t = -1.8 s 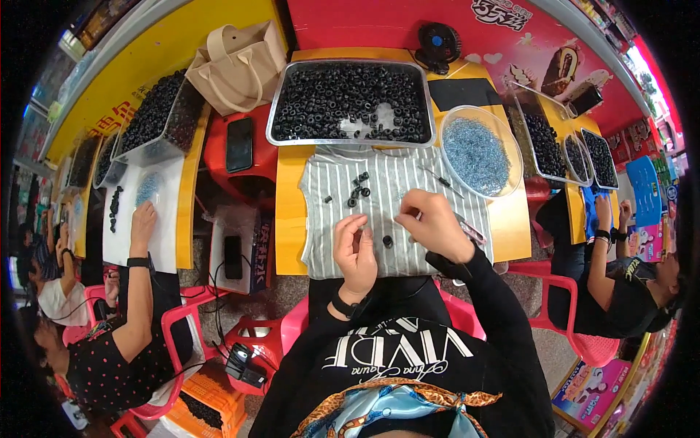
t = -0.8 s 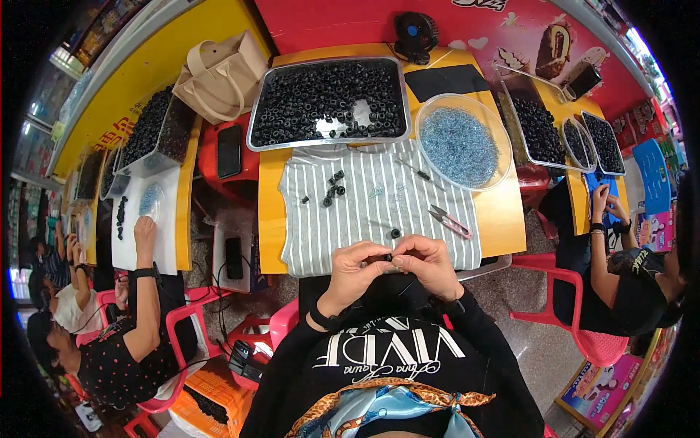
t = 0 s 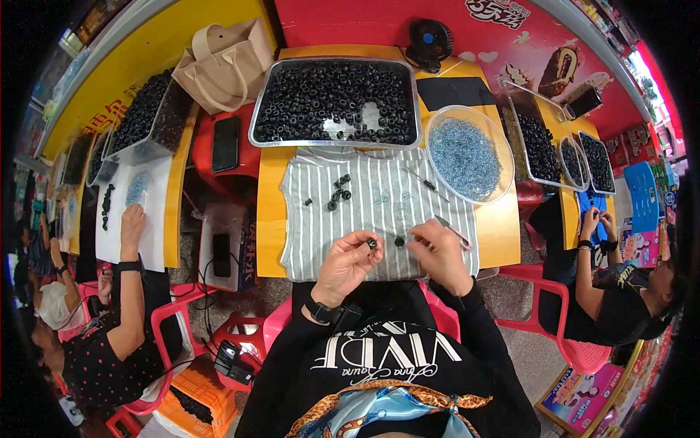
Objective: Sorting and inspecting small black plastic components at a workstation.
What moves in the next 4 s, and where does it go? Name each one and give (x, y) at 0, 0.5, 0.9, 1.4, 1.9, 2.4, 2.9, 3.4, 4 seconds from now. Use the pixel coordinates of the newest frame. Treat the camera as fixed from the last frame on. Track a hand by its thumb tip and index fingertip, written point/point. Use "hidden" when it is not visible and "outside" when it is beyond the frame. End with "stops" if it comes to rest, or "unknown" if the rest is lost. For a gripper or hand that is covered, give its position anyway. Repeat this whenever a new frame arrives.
black plastic ring housing: (372, 243) (379, 248) (381, 261) (374, 250) (381, 253) (384, 259) stops
small black cylindrical insert: (307, 201) (307, 201) (311, 202) (346, 226) (386, 254) (387, 258) (388, 259) hidden hidden
left hand: (364, 247)/(374, 236) (372, 252)/(380, 242) (375, 267)/(383, 255) (367, 254)/(376, 242) (376, 258)/(380, 244) (382, 264)/(386, 251) stops
right hand: (413, 243)/(416, 236) (408, 215)/(409, 214) (321, 207)/(315, 196) (382, 225)/(382, 221) (390, 259)/(393, 254) (388, 266)/(393, 263) stops

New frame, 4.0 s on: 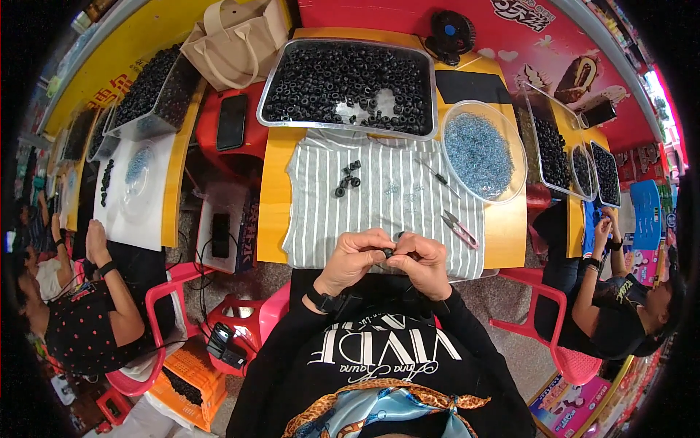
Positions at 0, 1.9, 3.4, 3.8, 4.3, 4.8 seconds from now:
right hand: (389, 260)/(396, 260) (390, 255)/(397, 255) (400, 245)/(402, 249) stops

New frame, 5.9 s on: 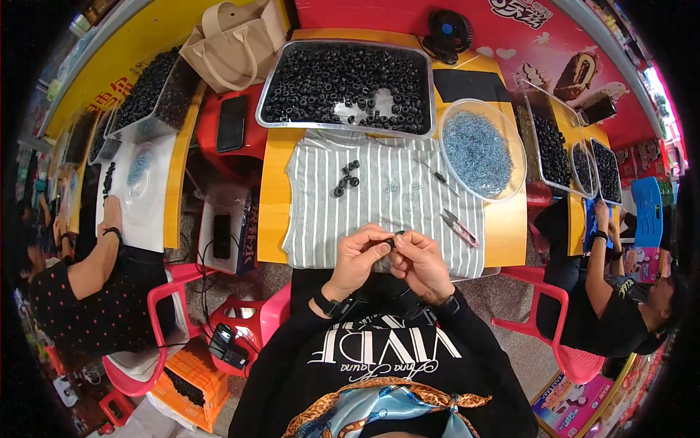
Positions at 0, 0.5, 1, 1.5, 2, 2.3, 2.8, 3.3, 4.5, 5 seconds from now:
left hand: (388, 246)/(393, 237) (386, 247)/(390, 236) (379, 242)/(385, 230) (381, 251)/(393, 219) (373, 243)/(383, 221) (424, 285)/(429, 262) (416, 286)/(426, 270) (417, 280)/(426, 266) (391, 252)/(392, 242) (388, 248)/(392, 237)
right hand: (399, 237)/(403, 250) (405, 235)/(397, 248) (424, 241)/(428, 239) (399, 247)/(399, 238) (393, 256)/(390, 244) (383, 265)/(382, 253) (375, 263)/(369, 251) (379, 259)/(373, 248) (415, 239)/(419, 235) (455, 228)/(457, 225)

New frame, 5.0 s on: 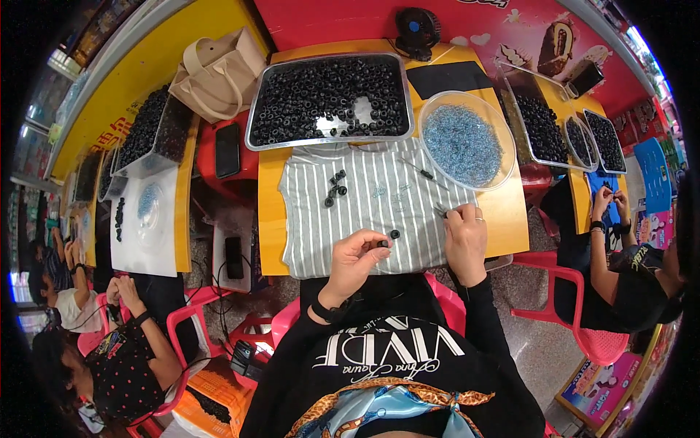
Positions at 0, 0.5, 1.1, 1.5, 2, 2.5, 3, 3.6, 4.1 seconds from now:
pink-handled thread snips: (443, 214) (408, 242) (395, 245) (420, 226) (435, 228) stops
left hand: (384, 250)/(386, 240) (367, 239)/(378, 227) (375, 243)/(381, 230) (386, 246)/(387, 234) (383, 247)/(386, 233) (380, 242)/(382, 228) (377, 245)/(383, 228) (368, 245)/(372, 219) (423, 269)/(421, 241)
right hand: (451, 222)/(452, 220) (406, 245)/(405, 237) (401, 252)/(400, 246) (424, 234)/(431, 234) (409, 240)/(412, 231) (409, 243)/(411, 237) (391, 243)/(389, 236) (386, 249)/(382, 243) (386, 256)/(381, 248)

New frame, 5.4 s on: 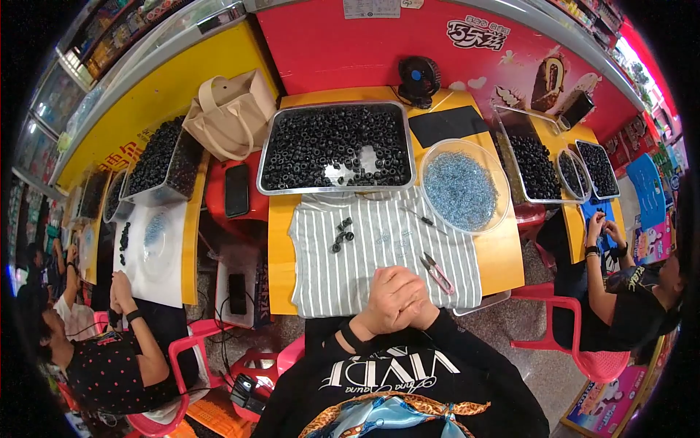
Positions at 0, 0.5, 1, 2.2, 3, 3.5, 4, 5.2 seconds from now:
black plastic ring housing: hidden hidden (403, 272) (379, 291) (382, 316) (362, 285) (375, 278) (378, 280)
left hand: (421, 303)/(422, 284) (412, 298)/(405, 272) (387, 282)/(386, 261) (373, 294)/(381, 282) (378, 317)/(385, 307) (356, 290)/(363, 278) (369, 281)/(376, 270) (372, 282)/(378, 271)
right hand: (387, 302)/(387, 294) (385, 294)/(383, 285) (409, 266)/(403, 257) (386, 295)/(388, 292) (384, 314)/(394, 309) (389, 291)/(389, 290) (414, 260)/(416, 256) (394, 289)/(395, 284)

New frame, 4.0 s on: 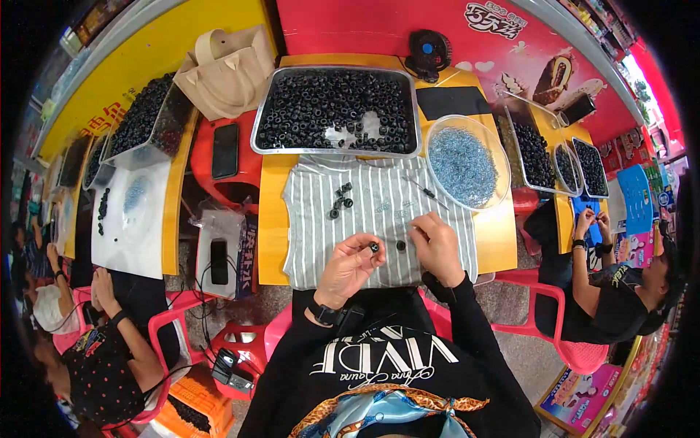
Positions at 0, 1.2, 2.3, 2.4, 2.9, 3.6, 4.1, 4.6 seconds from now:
black plastic ring housing: (374, 247) (377, 249) (383, 254) stops
left hand: (368, 250)/(375, 239) (370, 251)/(378, 241) (379, 259)/(384, 247) (379, 259)/(384, 247) (381, 261)/(385, 249) stops
right hand: (412, 232)/(415, 228) (394, 260)/(395, 255) (392, 261)/(392, 255) (392, 261)/(392, 255) (390, 264)/(393, 259) stops

